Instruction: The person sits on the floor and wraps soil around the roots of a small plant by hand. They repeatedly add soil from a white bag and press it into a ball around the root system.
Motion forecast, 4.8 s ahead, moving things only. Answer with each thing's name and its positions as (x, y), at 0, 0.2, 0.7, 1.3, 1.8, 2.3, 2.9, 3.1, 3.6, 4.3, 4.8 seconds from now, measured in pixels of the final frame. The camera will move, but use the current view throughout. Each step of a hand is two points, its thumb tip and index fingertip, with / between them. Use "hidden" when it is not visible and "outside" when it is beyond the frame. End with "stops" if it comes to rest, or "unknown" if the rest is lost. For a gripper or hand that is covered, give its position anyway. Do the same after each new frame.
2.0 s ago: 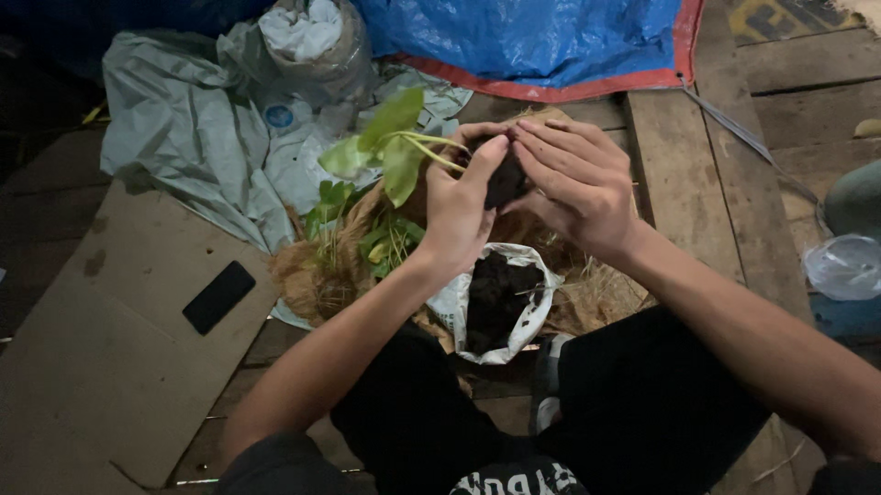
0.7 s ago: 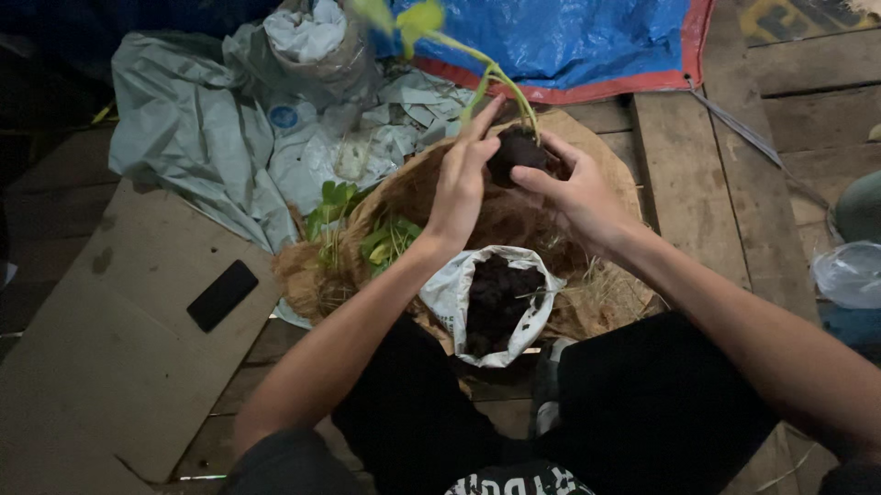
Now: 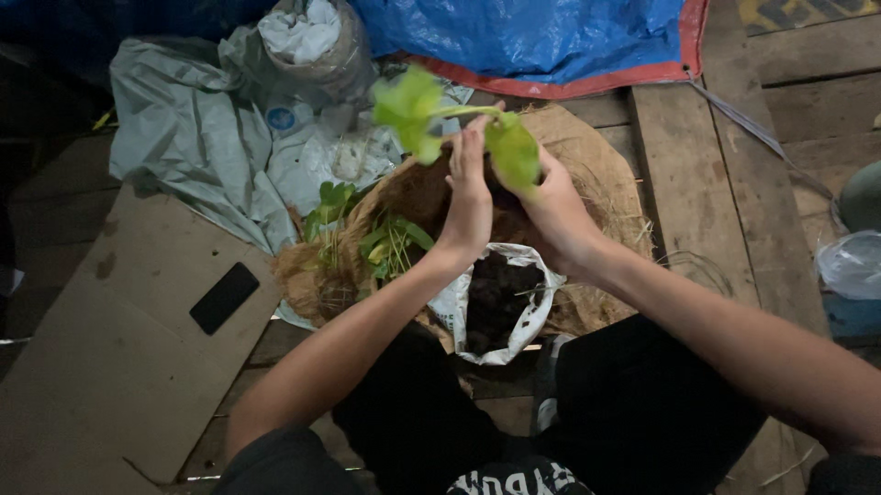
leafy plant with soil root ball: (505, 186) (513, 191) (522, 198) (527, 206) (530, 201) (540, 209) (533, 184) (519, 198) (504, 194) (525, 180) (496, 145)
left hand: (467, 140)/(494, 114) (496, 154)/(505, 135) (485, 140)/(499, 116) (561, 216)/(553, 134) (570, 210)/(577, 138) (580, 197)/(592, 133) (467, 161)/(503, 152) (471, 151)/(516, 147) (451, 142)/(486, 132) (497, 152)/(489, 130) (478, 136)/(491, 104)
right hand: (498, 161)/(492, 135) (508, 160)/(497, 150) (503, 164)/(492, 164) (511, 157)/(480, 166) (523, 161)/(491, 153) (527, 167)/(503, 163) (541, 134)/(521, 148) (504, 159)/(495, 165) (503, 177)/(499, 167) (528, 145)/(511, 150) (509, 169)/(517, 117)

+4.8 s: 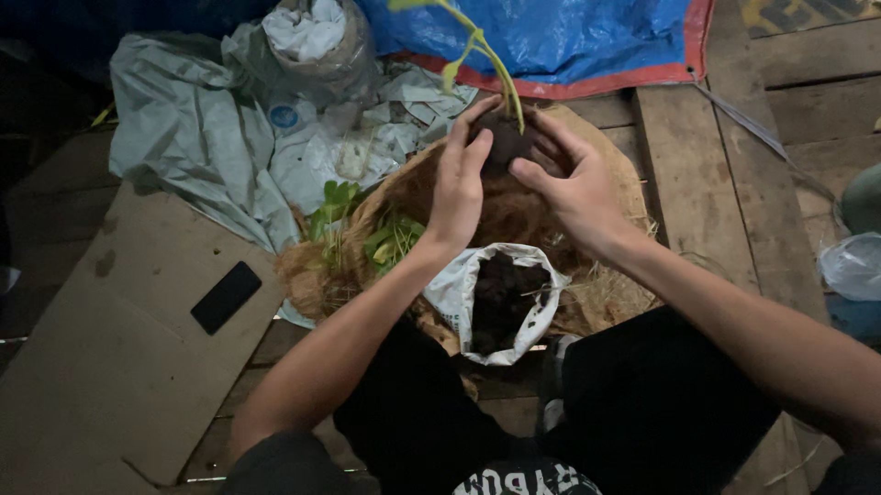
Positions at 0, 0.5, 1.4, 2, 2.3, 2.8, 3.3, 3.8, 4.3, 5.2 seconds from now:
leafy plant with soil root ball: (502, 143) (494, 174) (507, 188) (507, 187) (507, 186) (488, 194) (482, 191) (482, 196) (472, 193) (473, 189)
left hand: (484, 134)/(498, 101) (463, 137)/(506, 129) (492, 148)/(523, 158) (495, 149)/(521, 166) (492, 144)/(523, 158) (476, 150)/(492, 172) (466, 151)/(495, 160) (468, 152)/(496, 162) (455, 155)/(482, 162) (456, 149)/(484, 158)
right hand: (516, 168)/(524, 114) (502, 204)/(509, 147) (544, 181)/(536, 144) (523, 290)/(514, 271) (492, 326)/(481, 294) (513, 294)/(516, 265) (512, 308)/(509, 273) (512, 313)/(509, 284) (511, 296)/(511, 269) (528, 256)/(520, 256)

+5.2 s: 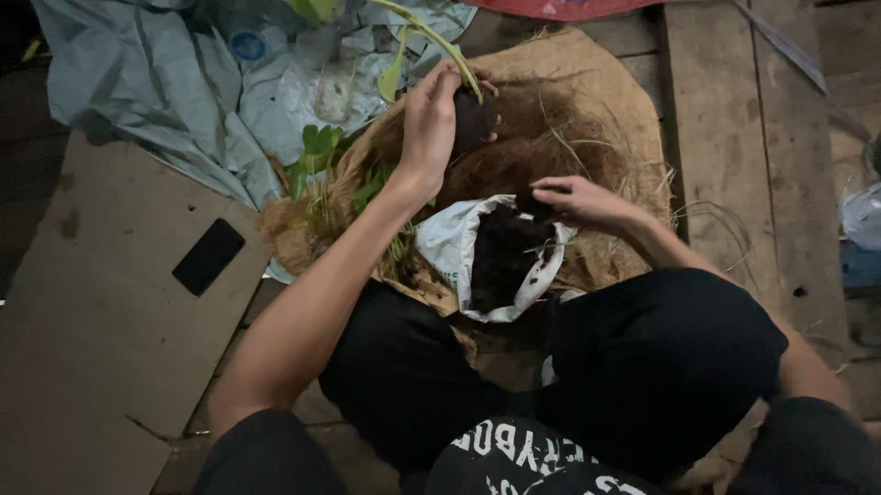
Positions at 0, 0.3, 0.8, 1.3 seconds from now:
leafy plant with soil root ball: (472, 118) (475, 108) (470, 96) (473, 117)
dark clump of soil: (535, 203) (572, 167) (584, 138) (577, 99)
left hand: (452, 68)/(486, 79) (454, 58)/(491, 68) (444, 54)/(479, 52) (457, 61)/(492, 77)
right hand: (533, 195)/(524, 195) (571, 157)/(559, 143) (574, 139)/(562, 134) (584, 83)/(562, 82)

